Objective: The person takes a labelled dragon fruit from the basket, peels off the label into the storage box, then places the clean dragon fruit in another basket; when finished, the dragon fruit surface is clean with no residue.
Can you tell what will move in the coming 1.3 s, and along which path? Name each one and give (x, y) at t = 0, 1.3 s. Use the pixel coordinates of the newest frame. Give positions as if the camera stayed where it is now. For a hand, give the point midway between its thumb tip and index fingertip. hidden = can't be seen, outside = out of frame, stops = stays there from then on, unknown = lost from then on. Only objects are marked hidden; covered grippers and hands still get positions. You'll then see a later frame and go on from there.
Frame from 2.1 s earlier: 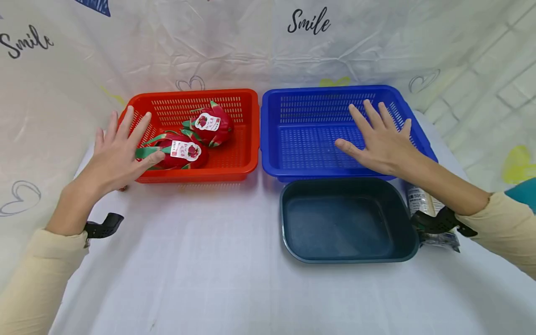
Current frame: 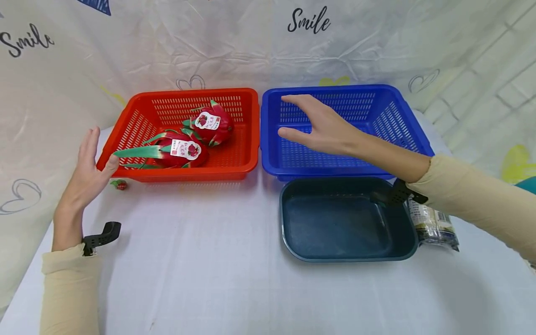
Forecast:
left hand: (111, 141) (123, 152)
right hand: (288, 113) (186, 112)

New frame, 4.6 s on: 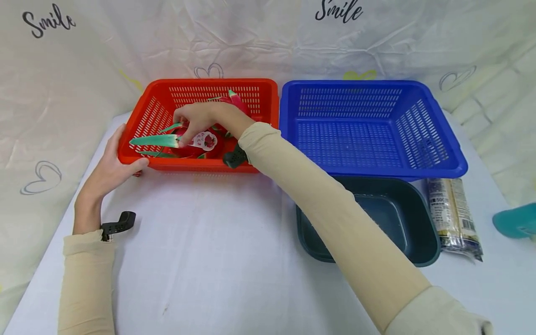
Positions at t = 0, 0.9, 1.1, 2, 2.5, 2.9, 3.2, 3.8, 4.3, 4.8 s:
dragon fruit with long green leaves: (192, 145) (191, 145) (191, 145) (191, 145) (192, 144) (190, 141) (190, 136) (188, 132) (192, 150) (210, 190)
white and red fruit label: (203, 140) (203, 141) (203, 141) (203, 141) (205, 139) (203, 135) (200, 131) (199, 127) (205, 148) (225, 187)
right hand: (182, 136) (181, 135) (180, 135) (180, 136) (182, 136) (181, 132) (178, 127) (172, 121) (175, 135) (192, 177)

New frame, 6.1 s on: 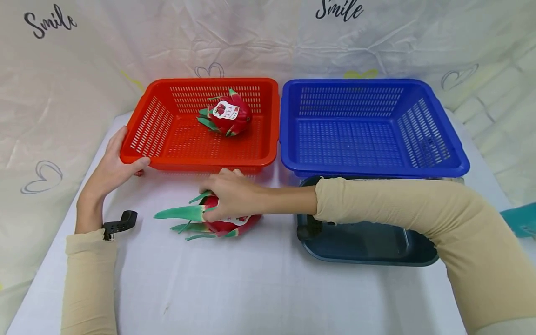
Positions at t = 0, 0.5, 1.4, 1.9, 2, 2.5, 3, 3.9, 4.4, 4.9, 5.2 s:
white and red fruit label: (236, 220) (226, 210) stops
left hand: (146, 140) (146, 140) (184, 172) (230, 204) (232, 205) (234, 209) (236, 209) stops
right hand: (209, 209) (210, 203) (228, 208) (246, 210) (247, 209) (242, 212) (240, 213) (230, 212) (230, 213) (230, 207) (231, 205)

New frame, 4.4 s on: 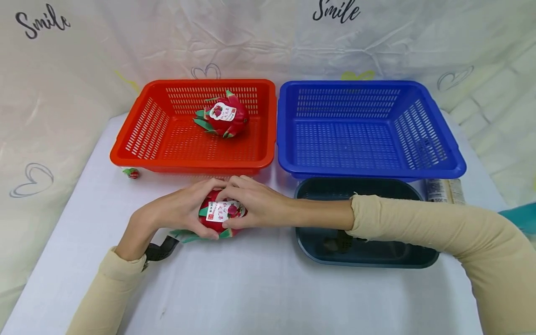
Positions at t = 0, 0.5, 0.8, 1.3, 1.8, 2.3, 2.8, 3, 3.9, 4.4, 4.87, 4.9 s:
white and red fruit label: (224, 211) (223, 212) (224, 213) (223, 216) (224, 215) (226, 214) (228, 211) (228, 212) (284, 223) (313, 210) (327, 212) (327, 212)
right hand: (227, 216) (227, 210) (228, 208) (227, 206) (227, 206) (229, 205) (228, 198) (229, 199) (282, 215) (313, 206) (327, 210) (328, 210)

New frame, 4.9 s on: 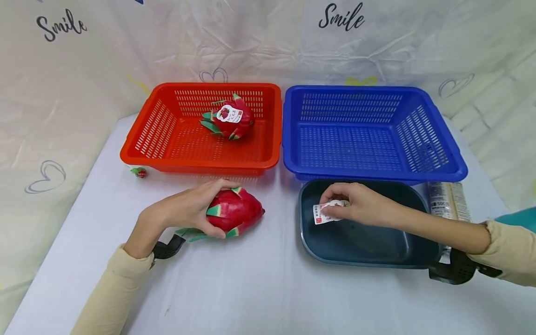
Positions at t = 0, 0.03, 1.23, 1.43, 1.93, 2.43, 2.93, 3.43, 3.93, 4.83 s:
white and red fruit label: (329, 212) (329, 212) (319, 208) (318, 207) (316, 208) (317, 208) (317, 208) (317, 208) (321, 209) (321, 208)
right hand: (329, 211) (330, 211) (323, 210) (323, 209) (324, 209) (324, 209) (324, 209) (326, 207) (333, 207) (390, 158)

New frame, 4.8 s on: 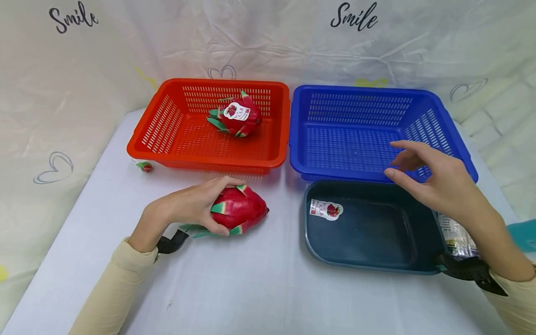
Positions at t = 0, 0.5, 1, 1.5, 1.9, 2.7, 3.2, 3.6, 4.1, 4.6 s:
right hand: (399, 161) (438, 148) (458, 138) unknown

